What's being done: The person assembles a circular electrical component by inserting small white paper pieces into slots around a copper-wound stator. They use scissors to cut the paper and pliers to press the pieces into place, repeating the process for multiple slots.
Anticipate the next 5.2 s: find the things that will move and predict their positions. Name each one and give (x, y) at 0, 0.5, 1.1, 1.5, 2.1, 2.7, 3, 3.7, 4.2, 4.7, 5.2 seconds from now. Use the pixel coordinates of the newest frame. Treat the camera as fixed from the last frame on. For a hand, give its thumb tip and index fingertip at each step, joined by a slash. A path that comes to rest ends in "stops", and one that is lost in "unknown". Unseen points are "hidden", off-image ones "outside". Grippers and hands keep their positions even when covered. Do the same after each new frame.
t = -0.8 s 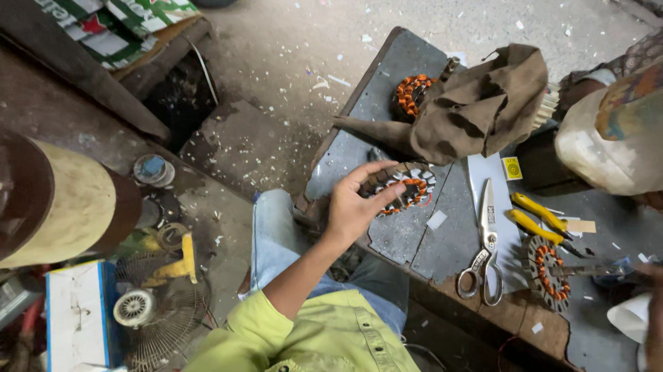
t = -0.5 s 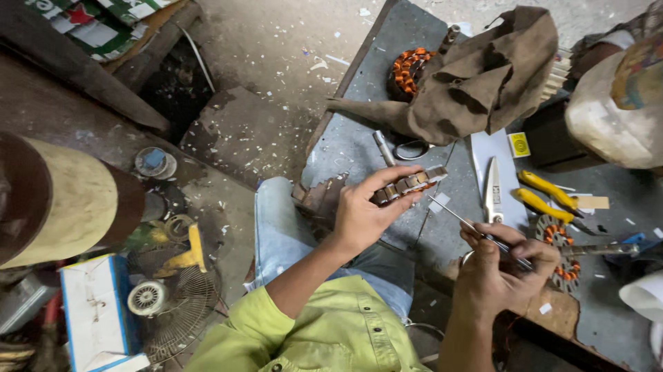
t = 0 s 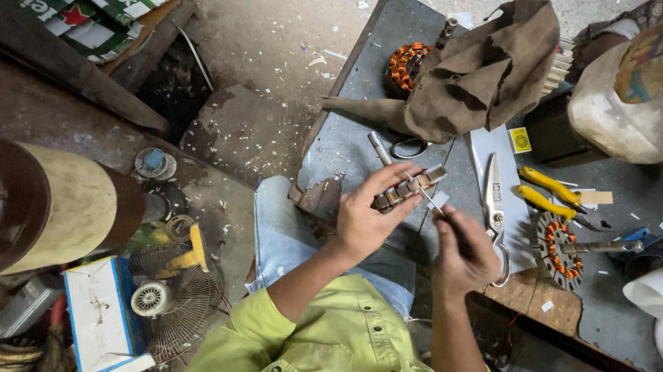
copper-wound stator with shaft and white paper inserts: (410, 188) (428, 200) (426, 200) (431, 200) (430, 202) (418, 199) (422, 198) (416, 197) (421, 202) stops
thin screwdriver with black handle: (439, 211) (438, 207) (441, 215) (442, 216) (431, 210) (422, 215) (426, 214) (426, 214) (438, 219) (443, 227) (442, 233)
left hand: (418, 199)/(406, 162) (425, 215)/(406, 178) (426, 214)/(410, 187) (425, 214)/(408, 194) (426, 212)/(407, 192) (422, 216)/(411, 188) (423, 220)/(416, 193) (413, 239)/(412, 199) (420, 237)/(415, 204) (424, 241)/(419, 208) (426, 242)/(420, 210)
right hand: (447, 220)/(460, 215) (447, 218)/(458, 220) (445, 215)/(459, 218) (442, 214)/(455, 214) (440, 222)/(452, 220) (428, 223)/(430, 212) (429, 223)/(434, 213) (432, 221)/(436, 210) (448, 238)/(451, 220) (456, 245)/(456, 224) (457, 250)/(458, 230)

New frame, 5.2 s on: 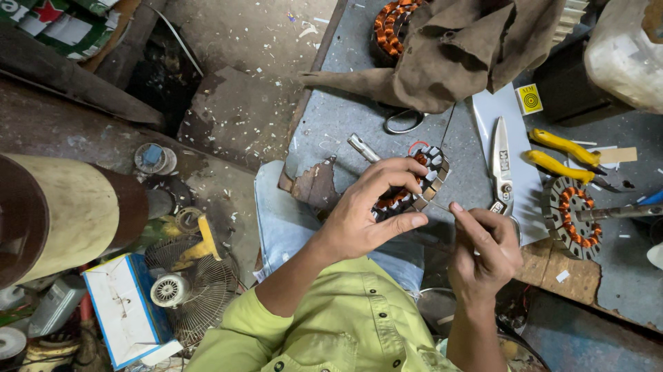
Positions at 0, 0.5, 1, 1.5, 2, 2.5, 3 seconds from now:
copper-wound stator with shaft and white paper inserts: (417, 183) (378, 158) (373, 159) (369, 151) (365, 154) (373, 145) (373, 163)
thin screwdriver with black handle: (443, 209) (423, 183) (400, 154) (400, 137) (377, 139) (357, 155) hidden
left hand: (423, 223)/(415, 188) (364, 159)/(363, 137) (342, 151)/(356, 129) (344, 137)/(359, 124) (348, 138)/(357, 127) (349, 135)/(355, 127) (289, 117)/(295, 117)
right hand: (461, 226)/(461, 205) (501, 181)/(504, 152) (414, 187)/(405, 154) (404, 148)/(407, 133) (377, 144)/(384, 128) (364, 159)/(367, 141) (419, 189)/(422, 172)

